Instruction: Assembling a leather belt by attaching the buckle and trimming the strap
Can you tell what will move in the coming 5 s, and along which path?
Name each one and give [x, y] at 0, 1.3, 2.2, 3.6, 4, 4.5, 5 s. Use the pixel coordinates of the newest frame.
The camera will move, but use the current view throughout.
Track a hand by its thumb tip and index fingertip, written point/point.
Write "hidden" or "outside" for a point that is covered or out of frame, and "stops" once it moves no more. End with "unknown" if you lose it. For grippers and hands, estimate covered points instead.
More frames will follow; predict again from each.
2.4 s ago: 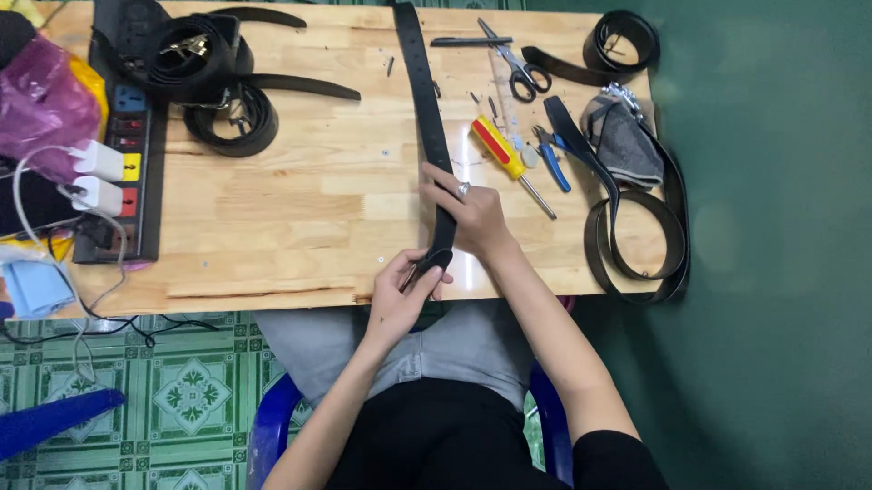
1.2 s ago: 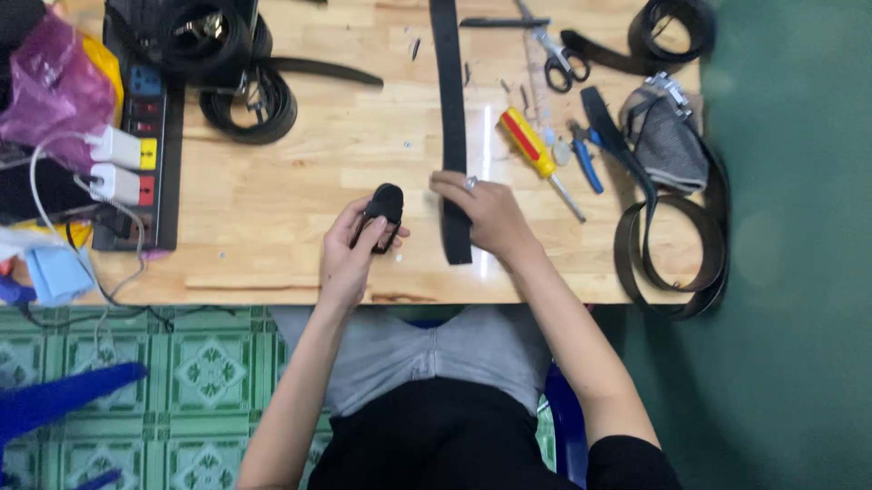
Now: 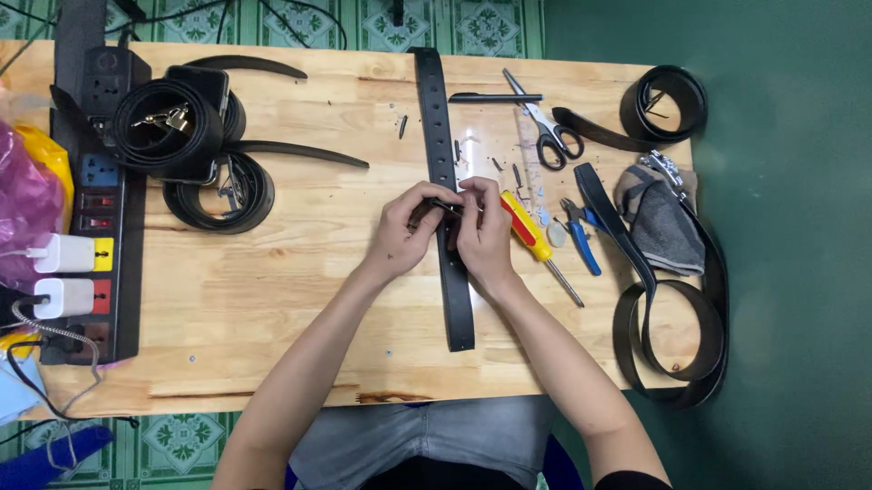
right hand: [476, 195]/[470, 187] [453, 205]/[445, 202] [460, 217]/[455, 209] [566, 155]/[560, 158] [566, 155]/[571, 148] [568, 162]/[564, 152] [469, 198]/[466, 192]

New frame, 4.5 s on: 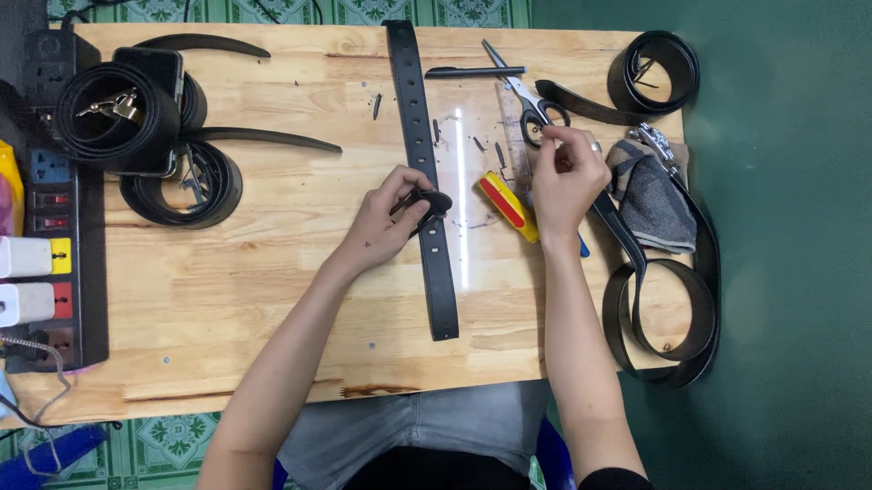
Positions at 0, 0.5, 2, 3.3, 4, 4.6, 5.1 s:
square metal pin buckle: [413, 208] [407, 207] [398, 223] [403, 191] [387, 172] [394, 175] [409, 188]
short folded black leather tab: [435, 201] [425, 187] [405, 187] [437, 176] [506, 166] [564, 142] [521, 147]
left hand: [427, 202]/[430, 190] [423, 192]/[420, 172] [402, 178]/[408, 162] [409, 180]/[402, 164] [367, 156]/[373, 146] [368, 160]/[379, 153] [386, 168]/[395, 163]
right hand: [550, 140]/[545, 129] [444, 182]/[441, 176] [443, 186]/[442, 172] [458, 175]/[454, 169] [547, 159]/[531, 152] [589, 145]/[594, 150] [523, 161]/[524, 169]

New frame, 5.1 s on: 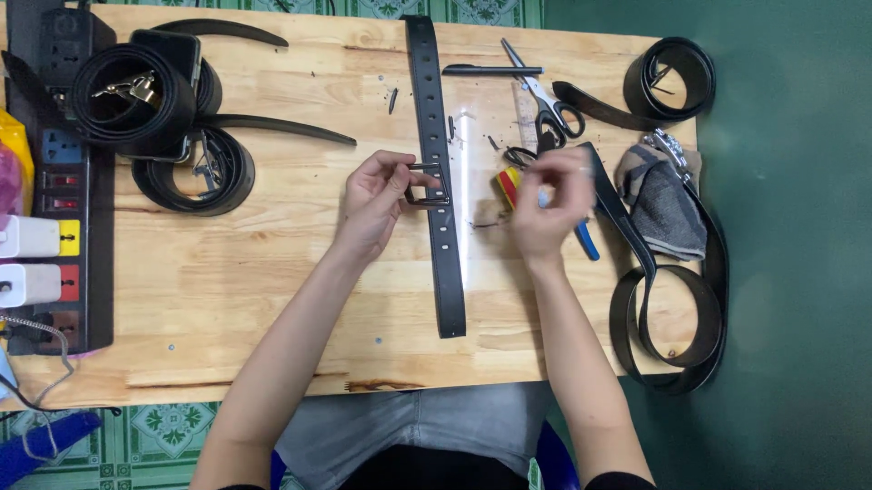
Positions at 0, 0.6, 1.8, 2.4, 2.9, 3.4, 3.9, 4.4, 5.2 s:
long black belt strap with holes: [437, 174] [437, 174] [437, 174] [437, 174] [431, 173] [435, 175] [448, 172] [418, 151] [390, 135]
square metal pin buckle: [426, 184] [432, 182] [447, 186] [438, 181] [363, 182] [337, 172] [321, 190] stops
left hand: [404, 163]/[412, 158] [412, 164]/[417, 159] [438, 202]/[438, 156] [433, 189]/[434, 158] [346, 165]/[361, 172] [345, 161]/[339, 165] [419, 198]/[437, 180] [430, 210]/[426, 156] [431, 222]/[425, 143]
right hand: [542, 162]/[542, 170] [464, 186]/[464, 184] [457, 183]/[471, 163] [464, 186]/[474, 150] [435, 206]/[430, 201] [428, 227]/[425, 204] [448, 213]/[428, 201] [442, 203]/[438, 202] [420, 230]/[429, 189]

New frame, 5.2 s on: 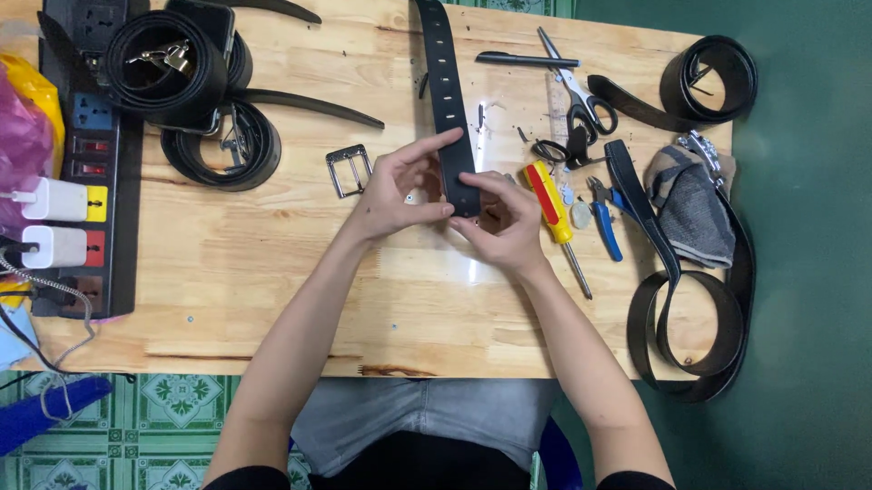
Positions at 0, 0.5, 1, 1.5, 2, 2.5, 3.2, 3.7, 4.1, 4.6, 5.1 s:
long black belt strap with holes: [448, 112] [445, 109] [443, 108] [442, 108] [443, 108] [444, 106] [447, 108] [436, 113] [441, 116] [427, 129] [408, 126]
left hand: [460, 210]/[459, 129] [460, 214]/[457, 123] [453, 196]/[450, 120] [453, 192]/[449, 124] [451, 186]/[450, 124] [450, 180]/[456, 125] [442, 184]/[458, 130] [461, 178]/[437, 111] [474, 195]/[454, 128] [467, 193]/[448, 203] [460, 184]/[454, 188]
right hand: [449, 217]/[461, 176] [452, 217]/[461, 166] [472, 207]/[462, 165] [477, 215]/[462, 167] [472, 212]/[459, 173] [475, 210]/[460, 181] [477, 212]/[463, 175] [477, 188]/[491, 147] [486, 186]/[473, 172] [477, 188]/[480, 166] [576, 145]/[573, 140]

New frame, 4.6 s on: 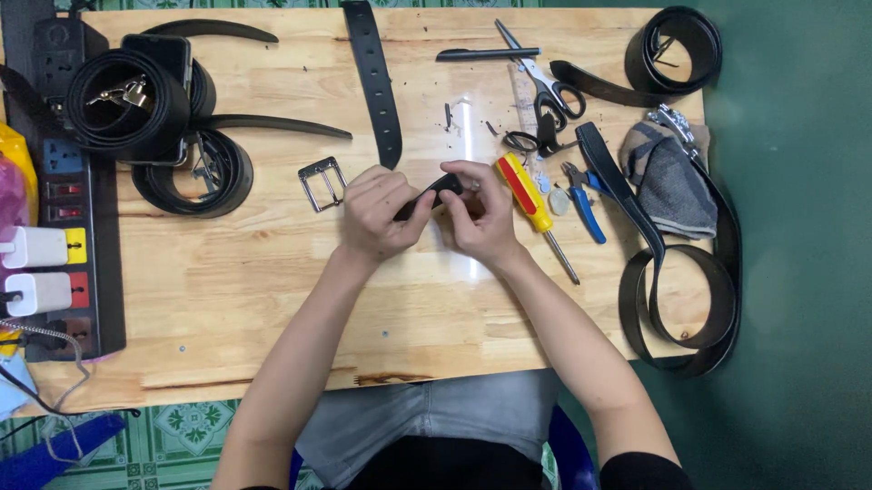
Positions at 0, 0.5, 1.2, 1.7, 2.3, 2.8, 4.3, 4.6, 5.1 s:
long black belt strap with holes: [387, 136] [369, 135] [340, 130] [345, 120] [342, 103] [356, 98] stops
black-handled scissors: [542, 79] [542, 79] [586, 115] [479, 184] [444, 178] [437, 179] [434, 197] stops
left hand: [435, 194]/[419, 206] [427, 186]/[423, 191] [392, 178]/[401, 191] [376, 160]/[391, 168] [379, 156]/[395, 165] [381, 150]/[392, 167] [382, 163]/[400, 167] stops
right hand: [446, 188]/[445, 166] [537, 135]/[531, 130] [593, 143]/[611, 128] [485, 194]/[473, 185] [429, 203]/[449, 191] [435, 212]/[455, 195] [437, 232]/[454, 206] [434, 238]/[454, 209] [432, 239]/[454, 213]

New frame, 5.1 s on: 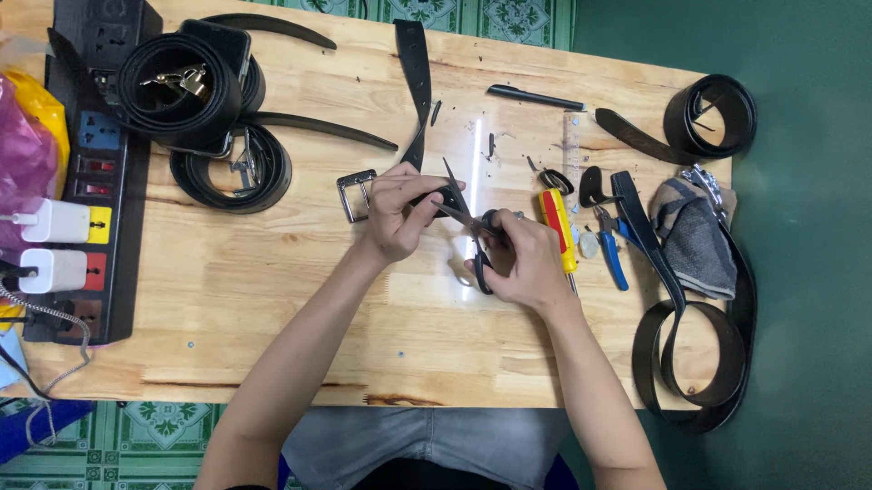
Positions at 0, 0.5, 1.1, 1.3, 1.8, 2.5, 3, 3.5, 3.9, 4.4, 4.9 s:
left hand: [442, 190]/[458, 193] [443, 189]/[447, 201] [439, 182]/[432, 208] [437, 180]/[430, 206] [435, 180]/[429, 203] [453, 193]/[446, 207] [444, 186]/[436, 207] [455, 191]/[443, 213] [458, 193]/[447, 211] [451, 193]/[438, 209] [458, 199]/[443, 216]
right hand: [468, 266]/[491, 243] [476, 260]/[497, 240] [488, 261]/[497, 248] [486, 259]/[498, 250] [489, 256]/[498, 249] [480, 260]/[498, 248] [486, 255]/[501, 248] [487, 258]/[503, 244] [484, 259]/[504, 242] [487, 256]/[503, 247] [491, 261]/[507, 250]

